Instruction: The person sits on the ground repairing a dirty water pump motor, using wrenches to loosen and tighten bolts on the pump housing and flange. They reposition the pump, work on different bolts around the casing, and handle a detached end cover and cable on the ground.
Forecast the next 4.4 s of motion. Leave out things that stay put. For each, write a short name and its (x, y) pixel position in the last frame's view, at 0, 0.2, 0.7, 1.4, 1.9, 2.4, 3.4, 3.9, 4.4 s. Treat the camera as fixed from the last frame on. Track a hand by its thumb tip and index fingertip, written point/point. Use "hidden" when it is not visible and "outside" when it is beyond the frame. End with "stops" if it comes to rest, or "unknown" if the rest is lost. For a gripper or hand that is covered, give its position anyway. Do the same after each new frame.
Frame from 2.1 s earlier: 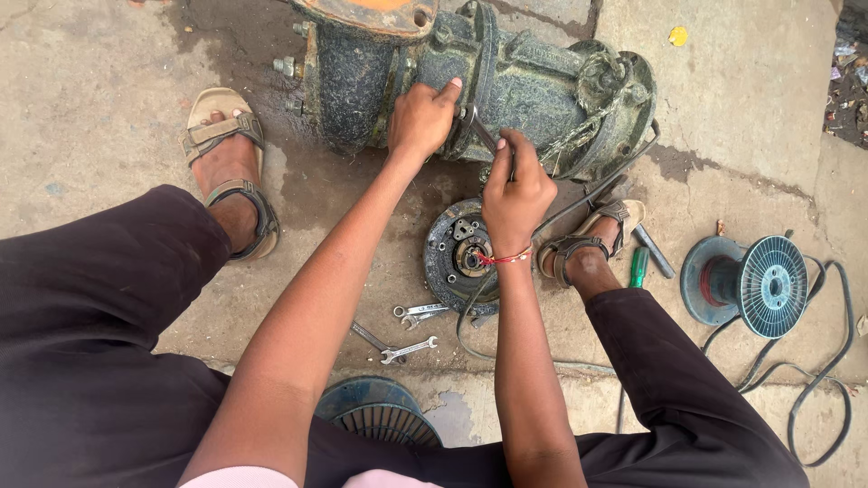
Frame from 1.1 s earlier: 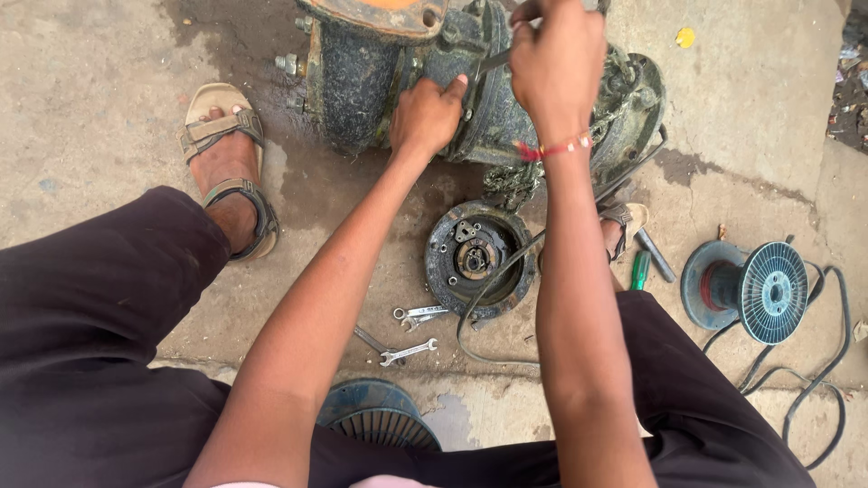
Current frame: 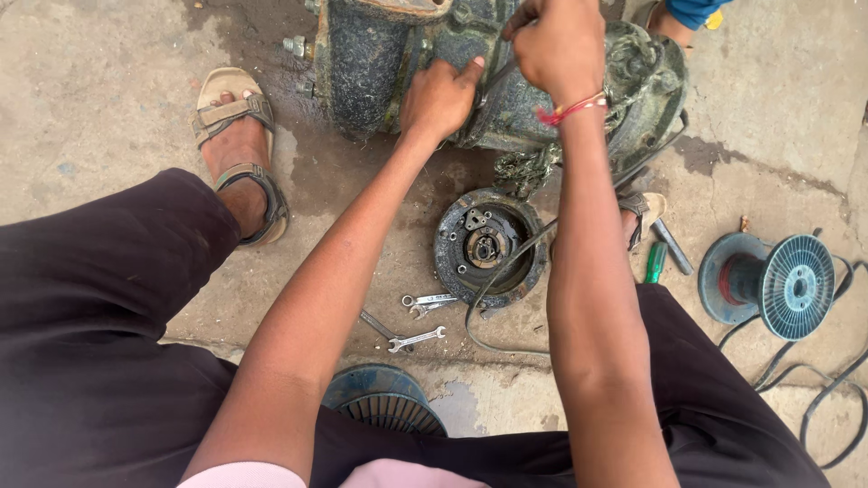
large open-ended steel wrench: (505, 70) (558, 69) (488, 125) (548, 59) (485, 126) (515, 52) (495, 126) (509, 64) (509, 123)
right hand: (519, 19)/(510, 11) (574, 66)/(571, 54) (497, 147)/(497, 132) (565, 42)/(560, 35) (487, 156)/(486, 141) outside (512, 147)/(511, 136) (527, 9)/(517, 2) (531, 123)/(528, 114)

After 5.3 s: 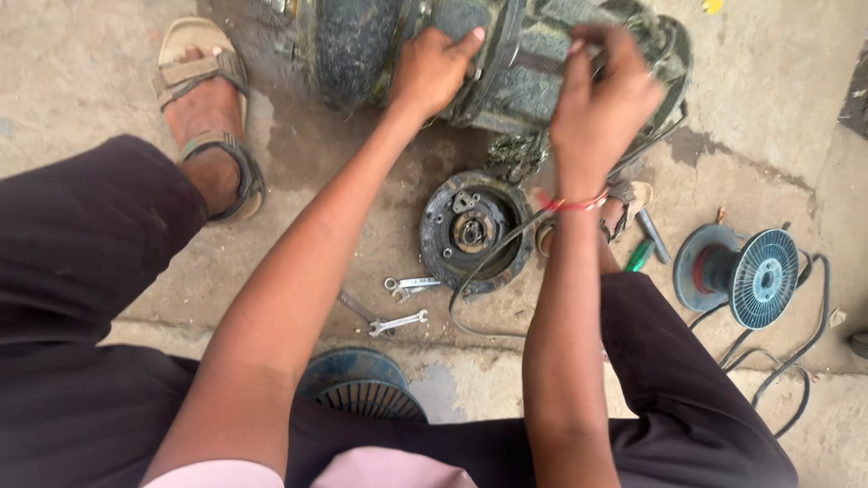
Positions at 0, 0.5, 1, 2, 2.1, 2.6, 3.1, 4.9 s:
large open-ended steel wrench: (548, 64) (478, 109) (519, 47) (474, 114) (490, 104) (577, 53) (500, 110) hidden
right hand: (570, 53)/(566, 42) (484, 141)/(485, 126) (570, 6)/outside (479, 142)/(475, 126) (502, 111)/(497, 97) (594, 51)/(581, 41) (523, 122)/(514, 110) unknown

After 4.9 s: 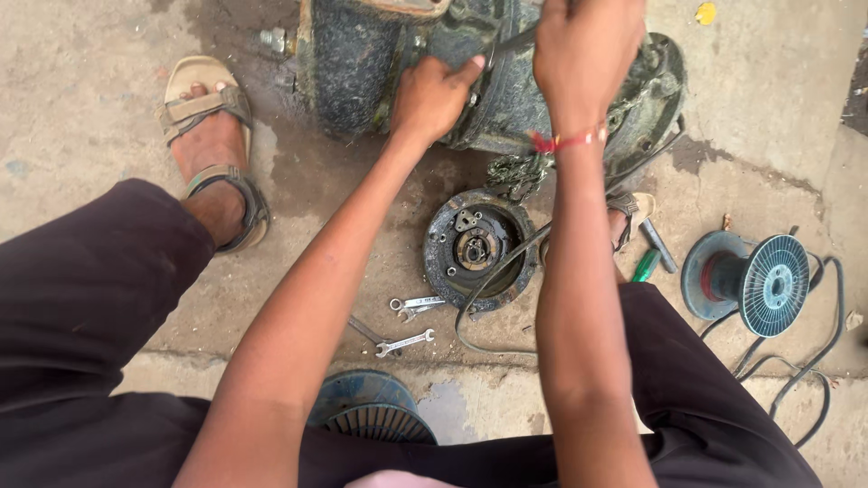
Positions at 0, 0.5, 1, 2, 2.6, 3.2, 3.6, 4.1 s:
large open-ended steel wrench: hidden (488, 127) (498, 101) (496, 130) (508, 81) (504, 120) (486, 130) (526, 28)

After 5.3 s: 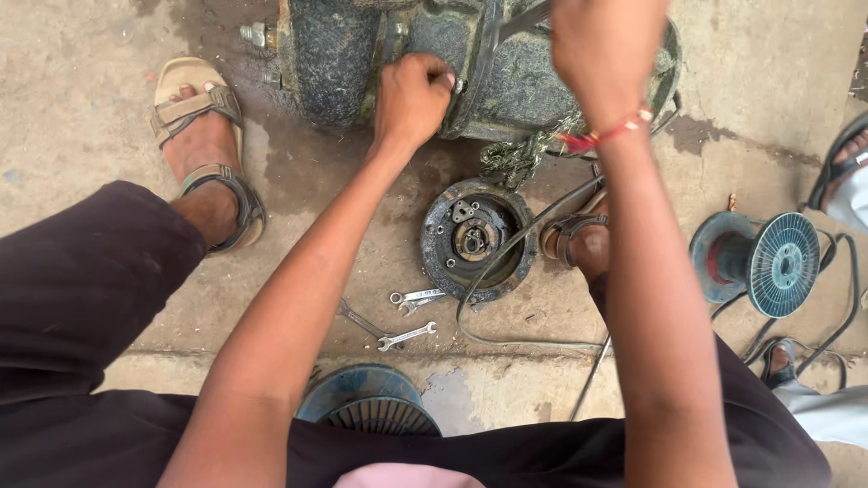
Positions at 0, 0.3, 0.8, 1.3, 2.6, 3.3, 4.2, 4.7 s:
large open-ended steel wrench: (534, 19) (716, 121) (723, 235) (727, 250) (740, 253) (601, 197) (409, 149) (402, 152)
small metal nut: (458, 85) hidden hidden hidden (452, 175) hidden hidden hidden
left hand: (454, 68)/(451, 67) (434, 95)/(454, 74) (433, 97)/(440, 82) (422, 95)/(430, 71) (448, 172)/(441, 156) (518, 192)/(535, 204) (421, 146)/(415, 153) (414, 144)/(406, 150)
right hand: outside/(581, 1) (783, 91)/(748, 107) (788, 224)/(759, 220) (793, 244)/(761, 241) (816, 278)/(776, 266) (628, 210)/(625, 193) (406, 204)/(419, 200) (439, 206)/(447, 203)

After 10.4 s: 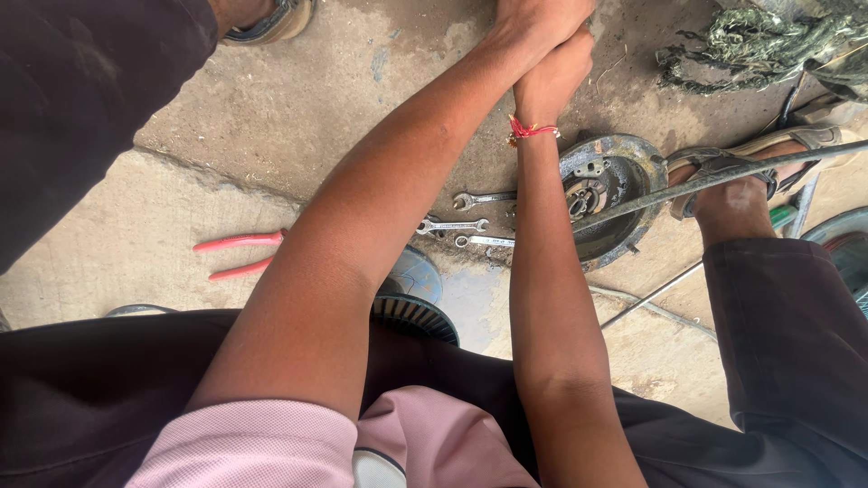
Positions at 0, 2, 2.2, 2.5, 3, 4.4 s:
right hand: (532, 6)/(556, 16) (602, 10)/(594, 28) (609, 14)/(600, 26) (588, 20)/(580, 20) (576, 10)/outside (514, 28)/(524, 36)

